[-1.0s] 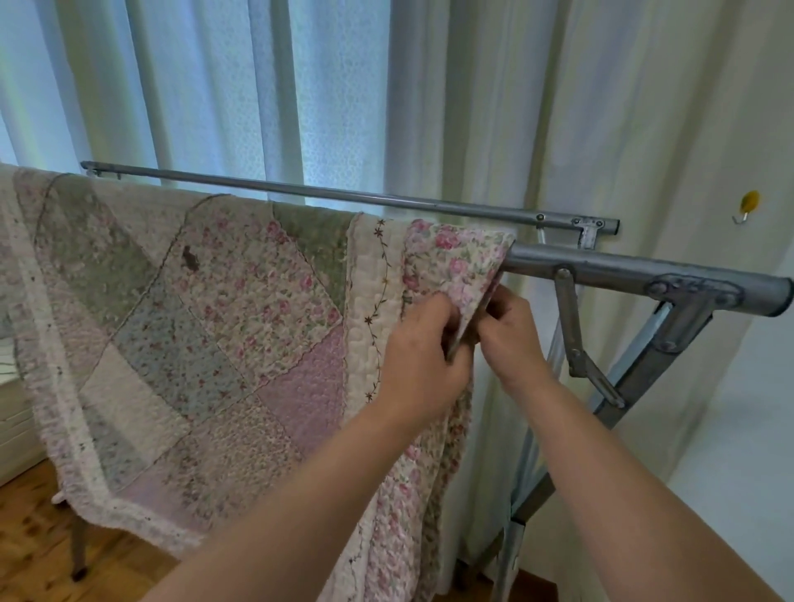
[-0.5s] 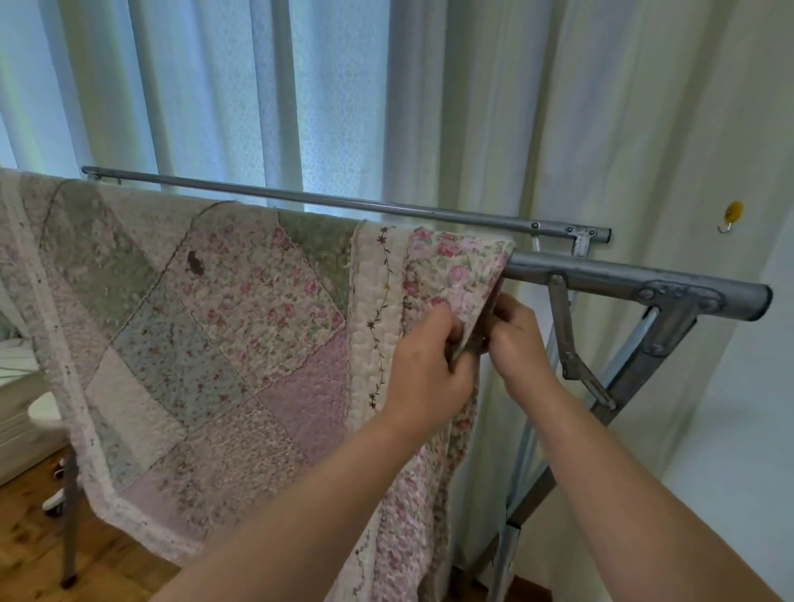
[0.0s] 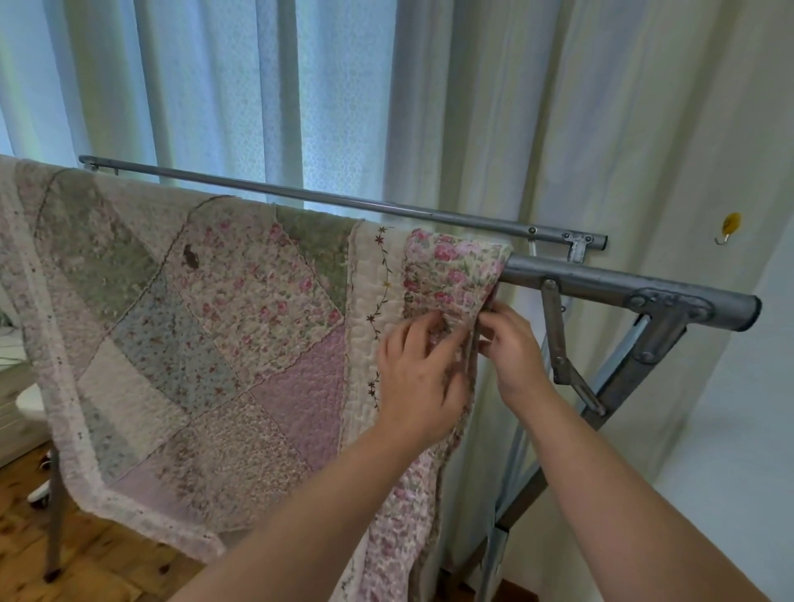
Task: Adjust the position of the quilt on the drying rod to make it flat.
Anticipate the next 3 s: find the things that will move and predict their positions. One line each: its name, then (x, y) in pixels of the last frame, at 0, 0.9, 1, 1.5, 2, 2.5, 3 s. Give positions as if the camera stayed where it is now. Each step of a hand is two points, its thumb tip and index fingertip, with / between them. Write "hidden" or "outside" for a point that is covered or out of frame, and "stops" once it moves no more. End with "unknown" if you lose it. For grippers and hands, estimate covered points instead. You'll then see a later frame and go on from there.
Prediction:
floral patchwork quilt: (233, 379) (190, 362) (185, 356) (172, 341) (188, 346) (170, 354) (141, 357)
left hand: (453, 362)/(458, 331) (367, 290)/(341, 219) (358, 287)/(336, 213) (298, 256)/(294, 206) (185, 222)/(171, 180) (172, 232)/(167, 182) (146, 272)/(148, 218)
right hand: (473, 311)/(452, 303) (467, 311)/(474, 307) (457, 317)/(500, 301) (310, 243)/(337, 215) (258, 230)/(274, 204) (257, 239)/(271, 191) (238, 265)/(249, 203)

